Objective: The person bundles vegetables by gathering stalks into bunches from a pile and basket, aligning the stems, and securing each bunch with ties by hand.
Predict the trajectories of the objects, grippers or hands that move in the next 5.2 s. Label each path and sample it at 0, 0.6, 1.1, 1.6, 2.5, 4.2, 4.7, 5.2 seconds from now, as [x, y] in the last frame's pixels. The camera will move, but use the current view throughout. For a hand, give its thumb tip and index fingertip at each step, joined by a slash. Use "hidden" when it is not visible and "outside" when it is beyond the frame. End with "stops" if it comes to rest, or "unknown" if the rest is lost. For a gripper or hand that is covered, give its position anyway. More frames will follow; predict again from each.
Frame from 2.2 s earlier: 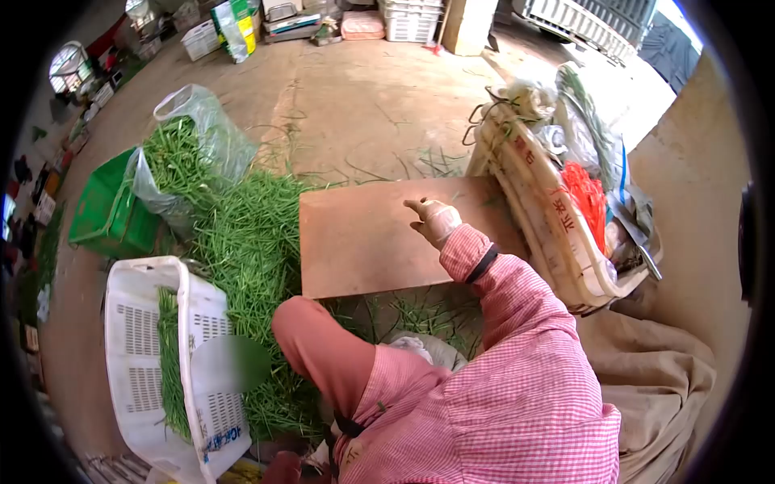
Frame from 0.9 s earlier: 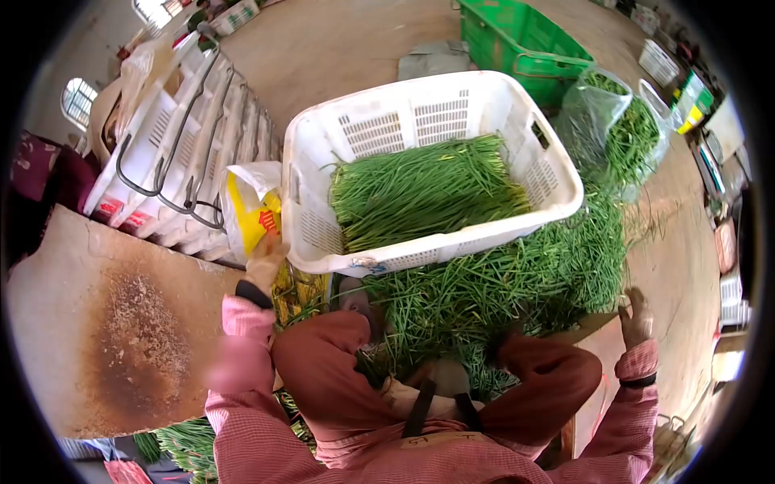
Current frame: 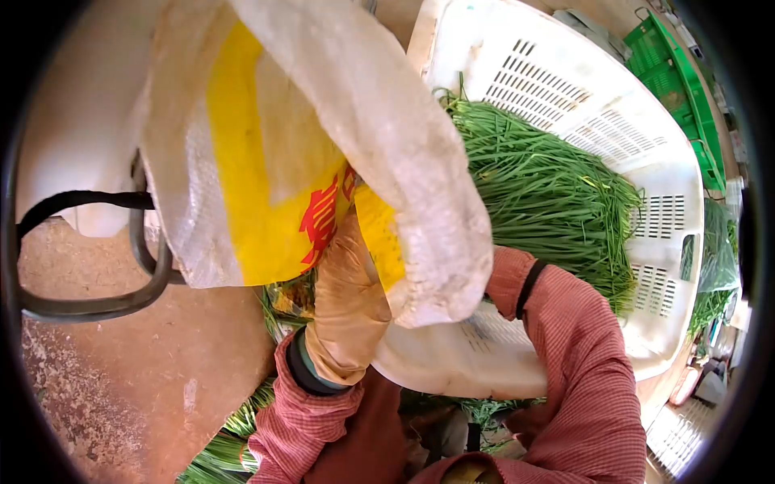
white plastic basket: [551, 206] [599, 209] [637, 215] [543, 206] [561, 165] stops
bunch of green chives: hidden hidden hidden [739, 240] hidden outside hidden hidden
left hand: [406, 259]/[393, 220] [406, 260]/[379, 200] [412, 258]/[391, 195] [429, 288]/[421, 203] unknown
right hand: [454, 265]/[426, 213] [442, 257]/[433, 197] [488, 243]/[479, 221] unknown

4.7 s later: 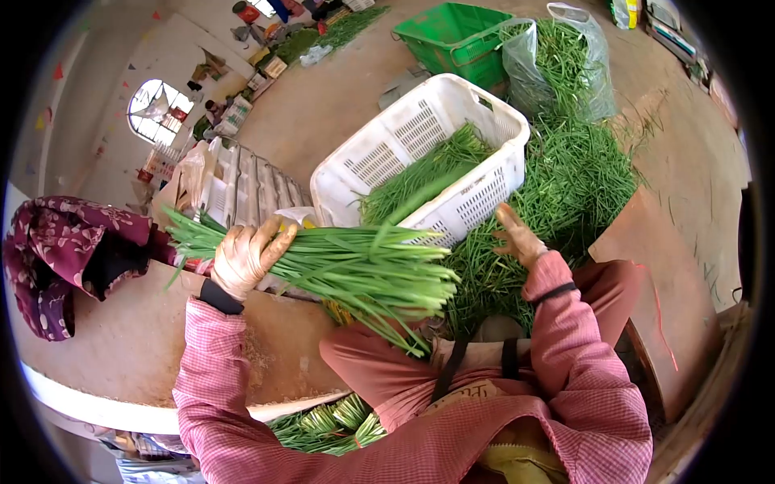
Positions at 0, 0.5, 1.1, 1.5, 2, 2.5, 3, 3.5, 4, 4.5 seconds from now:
bunch of green chives: [333, 260] [344, 231] [363, 259] [384, 278] [362, 295] [371, 282] [321, 256] [301, 242] [300, 234] [309, 232]
left hand: [265, 239]/[299, 221] [287, 257]/[293, 235] [330, 326]/[337, 309] [354, 351]/[364, 338] [354, 364]/[359, 354] [321, 313]/[324, 299] [270, 248]/[296, 227] [253, 236]/[279, 214] [257, 229]/[281, 209] [274, 228]/[296, 204]
right hand: [492, 221]/[492, 217] [494, 221]/[477, 228] [501, 218]/[487, 223] [448, 187]/[441, 199] [499, 227]/[501, 204] [418, 249]/[408, 231] [455, 262]/[463, 198] [478, 278]/[481, 279] [385, 255]/[386, 240] [371, 239]/[370, 230]

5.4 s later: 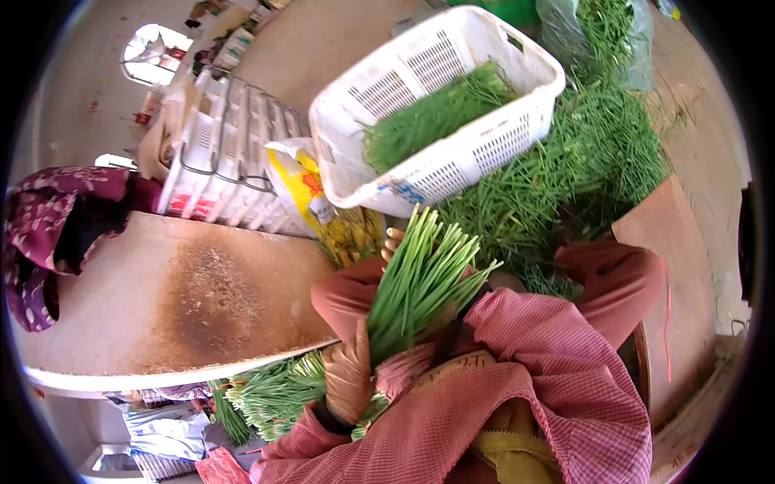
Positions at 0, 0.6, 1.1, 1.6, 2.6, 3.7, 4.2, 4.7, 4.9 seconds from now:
white plastic basket: [436, 113] [436, 113] [436, 113] [436, 113] [447, 108] [314, 134] [307, 135] [350, 130] [359, 117]
bunch of green chives: [414, 290] [438, 314] [434, 311] [445, 270] [643, 320] hidden hidden hidden hidden
bunch of green chives: hidden hidden hidden hidden hidden hidden hidden [387, 151] [408, 121]
left hand: [372, 366]/[360, 323] [426, 349]/[437, 332] [414, 344]/[429, 324] [458, 324]/[460, 297] [326, 187]/[313, 171] [325, 174]/[322, 171] [329, 177]/[311, 170] [337, 189]/[332, 184] [337, 180]/[323, 171]
right hand: [428, 235]/[392, 230] [464, 219]/[466, 211] [522, 202]/[542, 177] [422, 307]/[443, 265] [670, 282]/[672, 275] [400, 204]/[387, 186] [400, 187]/[396, 178] [395, 147]/[380, 126] [398, 114]/[392, 94]

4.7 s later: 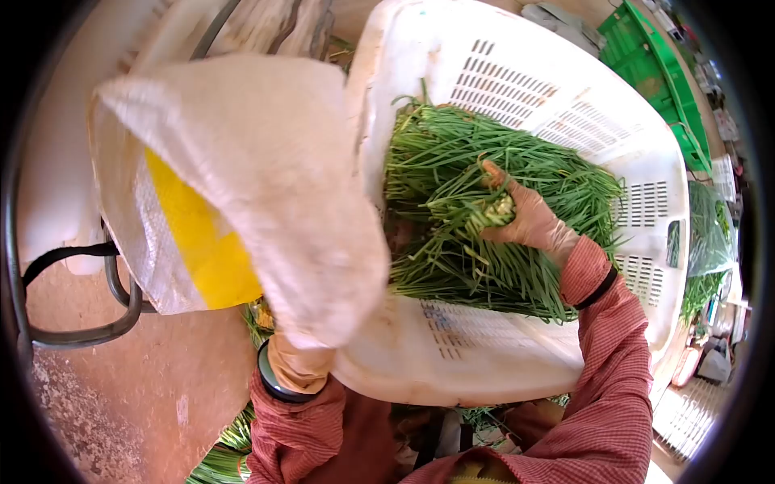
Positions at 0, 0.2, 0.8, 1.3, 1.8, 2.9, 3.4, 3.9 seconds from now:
white plastic basket: [509, 212] [543, 214] [579, 226] stops
bunch of green chives: [466, 224] [548, 227] [570, 232] [631, 264] hidden hidden hidden outside
left hand: [340, 283]/[322, 236] [363, 288]/[331, 221] [578, 253]/[564, 212] [557, 254]/[553, 192] unknown
right hand: [485, 235]/[488, 163] [549, 203]/[560, 147] [573, 249]/[572, 179] [650, 209]/[647, 191] unknown

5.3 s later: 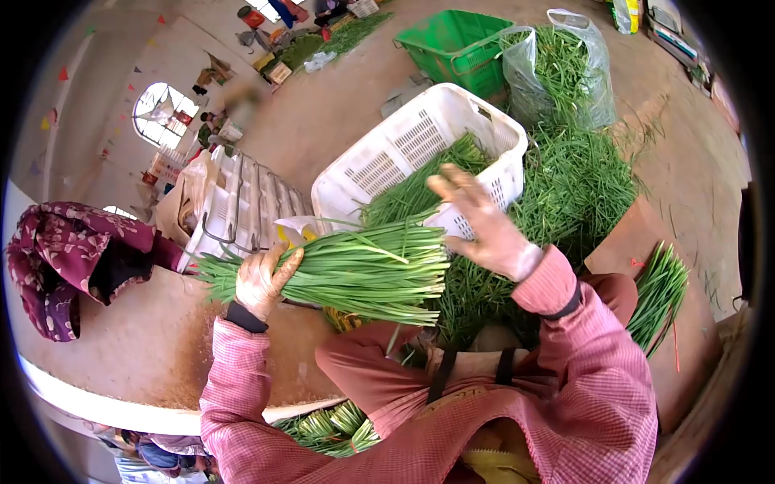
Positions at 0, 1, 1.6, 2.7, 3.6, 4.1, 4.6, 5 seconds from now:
bunch of green chives: [345, 272] [356, 301] [352, 322] [374, 339] [337, 291] [385, 369] [381, 362] [388, 367]
left hand: [279, 274]/[300, 249] [343, 353]/[330, 327] [352, 386]/[349, 359] [355, 397]/[374, 385] [335, 347]/[349, 339] [360, 407]/[338, 385] stops
right hand: [461, 237]/[446, 191] [385, 282]/[392, 260] [444, 259]/[455, 232] [412, 303]/[412, 306] [408, 341]/[389, 349] [409, 319]/[395, 327] [438, 315]/[452, 304] [447, 284]/[449, 282]

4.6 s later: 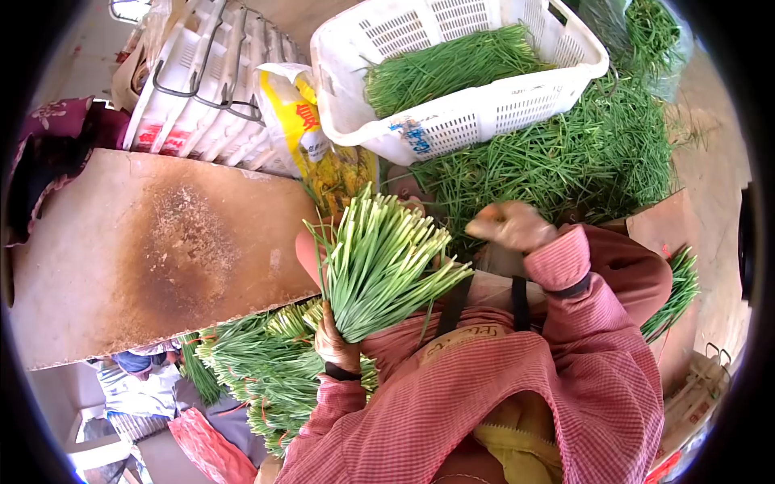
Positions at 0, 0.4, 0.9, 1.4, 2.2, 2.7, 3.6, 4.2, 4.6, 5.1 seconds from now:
bunch of green chives: [381, 269] [388, 275] [377, 276] [400, 69] [446, 274] [438, 266] [446, 274] [442, 277] [431, 275] [415, 280]
left hand: [358, 321]/[322, 302] [350, 323]/[325, 302] [311, 307]/[320, 273] [255, 156]/[296, 78] [398, 303]/[376, 220] [418, 309]/[427, 284] [434, 311]/[431, 292] [409, 312]/[431, 291] [391, 302]/[417, 289] [372, 314]/[392, 310]
right hand: [472, 225]/[486, 213] [492, 188]/[490, 185] [536, 203]/[536, 205] [404, 190]/[381, 200] [443, 187]/[407, 196] [508, 129]/[506, 144] [537, 131]/[530, 135] [566, 116]/[556, 121] [461, 289]/[453, 257] [492, 242]/[520, 182]

